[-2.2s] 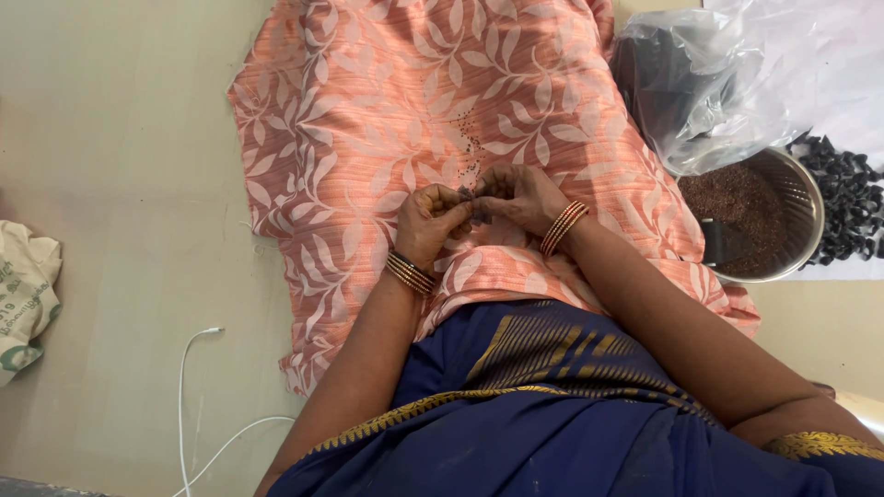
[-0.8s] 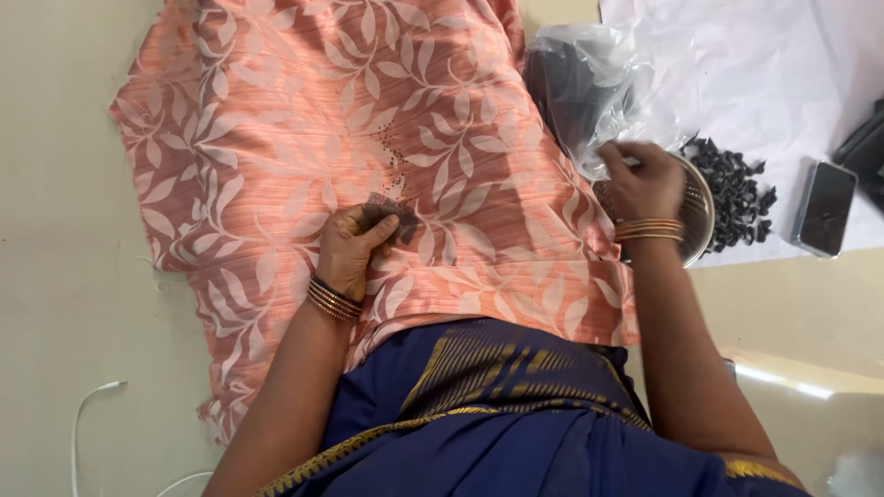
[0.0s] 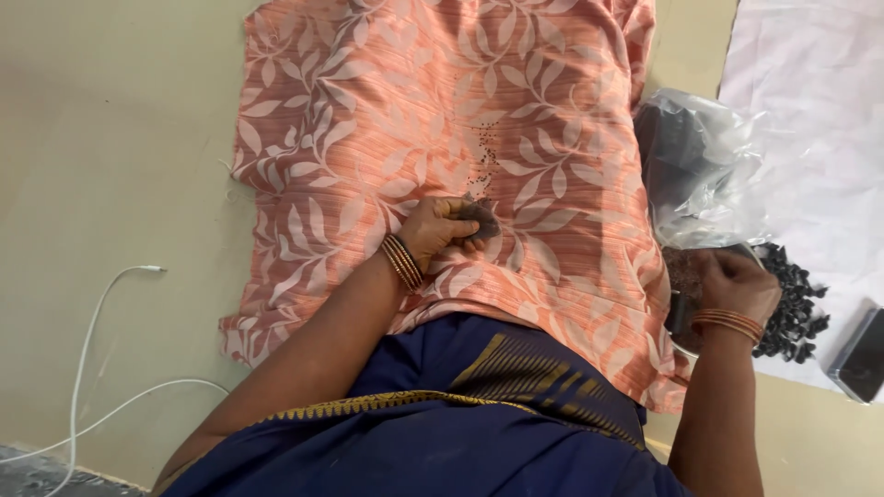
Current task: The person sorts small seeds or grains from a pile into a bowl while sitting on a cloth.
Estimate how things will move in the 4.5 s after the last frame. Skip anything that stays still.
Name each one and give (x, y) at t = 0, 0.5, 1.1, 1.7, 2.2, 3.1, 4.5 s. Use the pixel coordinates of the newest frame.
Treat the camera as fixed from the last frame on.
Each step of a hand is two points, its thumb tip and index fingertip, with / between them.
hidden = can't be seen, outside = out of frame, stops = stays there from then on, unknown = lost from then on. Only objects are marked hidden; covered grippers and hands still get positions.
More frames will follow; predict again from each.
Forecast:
right hand: (702, 257)/(715, 255) (492, 218)/(494, 212) (499, 229)/(485, 212) (492, 219)/(483, 204) (511, 225)/(495, 212) (492, 218)/(490, 208) (501, 221)/(500, 208)

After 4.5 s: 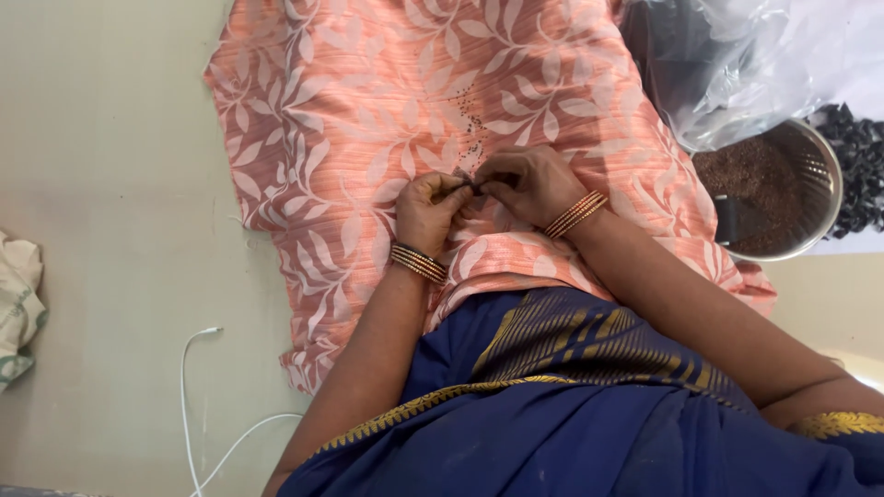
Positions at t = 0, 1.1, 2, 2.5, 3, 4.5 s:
right hand: (486, 190)/(481, 178) (483, 187)/(488, 154) (474, 199)/(471, 186) (476, 183)/(482, 198) (463, 202)/(469, 184) (469, 189)/(475, 202)

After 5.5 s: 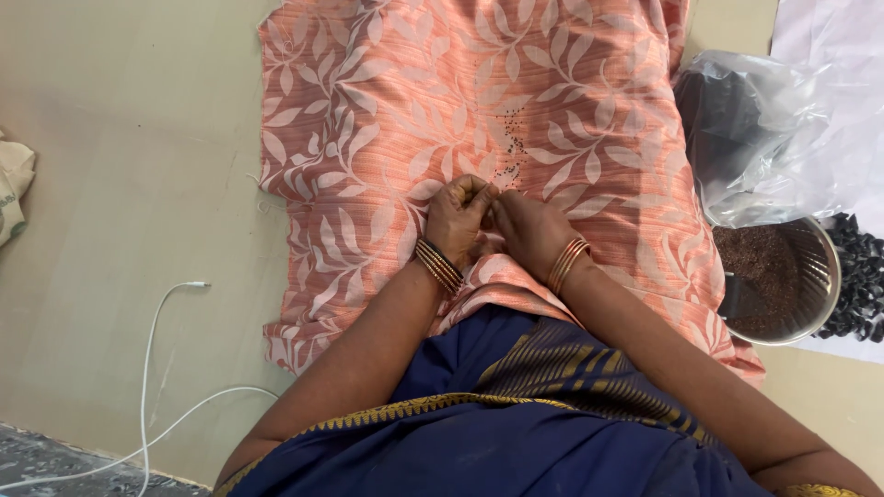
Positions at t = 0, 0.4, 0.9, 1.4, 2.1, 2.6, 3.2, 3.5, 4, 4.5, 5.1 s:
small dark mesh square: (493, 197) (492, 200) (490, 201) (495, 206) (499, 203) (489, 218) (641, 170) (827, 196) (842, 203) hidden hidden
left hand: (496, 187)/(494, 197) (495, 187)/(495, 199) (492, 183)/(490, 195) (499, 185)/(496, 198) (500, 190)/(491, 196) (493, 204)/(491, 213) (486, 195)/(485, 201) (495, 202)/(491, 211) (496, 210)/(490, 220) (496, 212)/(490, 225) (458, 156)/(454, 147)
right hand: (494, 215)/(506, 212) (491, 230)/(505, 203) (489, 219)/(502, 206) (504, 205)/(504, 223) (503, 213)/(505, 201) (493, 216)/(486, 227) (650, 173)/(638, 170) (840, 199)/(833, 201) (856, 203)/(857, 201) (801, 228)/(809, 228) (717, 158)/(725, 150)

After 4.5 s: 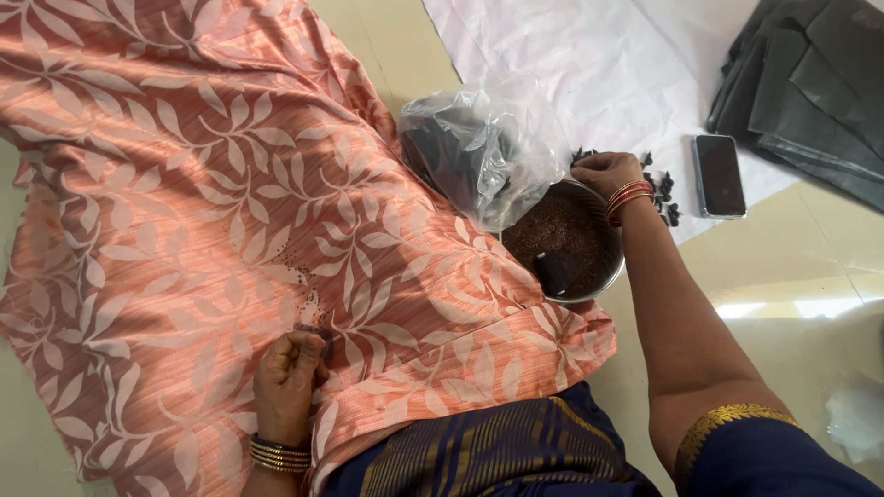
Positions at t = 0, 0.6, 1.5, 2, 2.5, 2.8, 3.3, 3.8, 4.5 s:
small dark mesh square: (316, 340) (316, 340) (316, 340) (307, 304) (314, 314) (316, 313) (320, 311) (329, 311) (334, 311)
left hand: (314, 337)/(321, 347) (233, 325)/(236, 309) (231, 322)/(264, 310) (315, 310)/(310, 322) (319, 314)/(322, 311) (317, 315)/(324, 304) (322, 310)/(331, 298) (335, 312)/(342, 293) (337, 311)/(347, 294)
right hand: (574, 172)/(580, 166) (454, 183)/(456, 173) (316, 300)/(311, 295) (327, 290)/(326, 268) (544, 218)/(568, 206) (540, 219)/(551, 212) (446, 204)/(446, 203) (326, 312)/(327, 304) (329, 309)/(321, 308)

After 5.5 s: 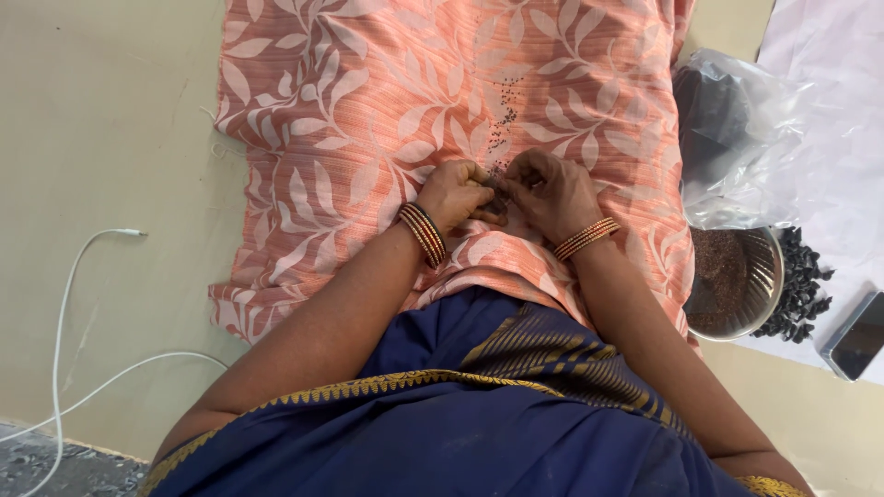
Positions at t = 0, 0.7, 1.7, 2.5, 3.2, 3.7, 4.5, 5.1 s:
right hand: (507, 184)/(518, 176) (519, 170)/(523, 158) (717, 249)/(722, 245) (518, 190)/(512, 180) (505, 187)/(521, 165) (525, 185)/(517, 175) (525, 198)/(511, 185) (518, 194)/(513, 182)

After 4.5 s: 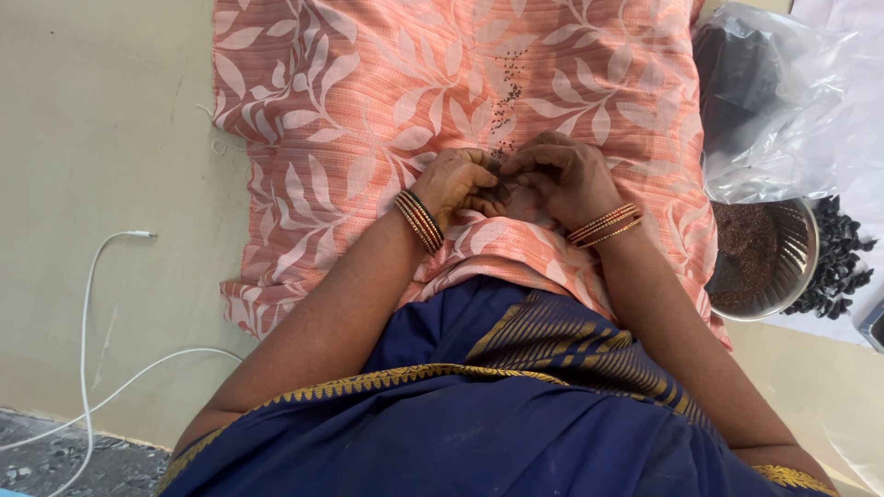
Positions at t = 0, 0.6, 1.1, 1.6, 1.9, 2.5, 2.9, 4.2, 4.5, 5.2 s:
left hand: (494, 177)/(508, 174) (496, 180)/(507, 180) (495, 174)/(489, 163) (495, 179)/(496, 170) (494, 168)/(494, 158) (500, 192)/(504, 154) (504, 185)/(505, 148) (502, 182)/(509, 165) (499, 183)/(511, 155) (499, 184)/(510, 151)
right hand: (527, 180)/(511, 167) (519, 177)/(513, 164) (516, 173)/(515, 161) (513, 183)/(508, 152) (514, 179)/(507, 163) (523, 165)/(526, 151) (521, 171)/(522, 158) (518, 184)/(516, 168) (516, 180)/(524, 158) (515, 176)/(519, 147)

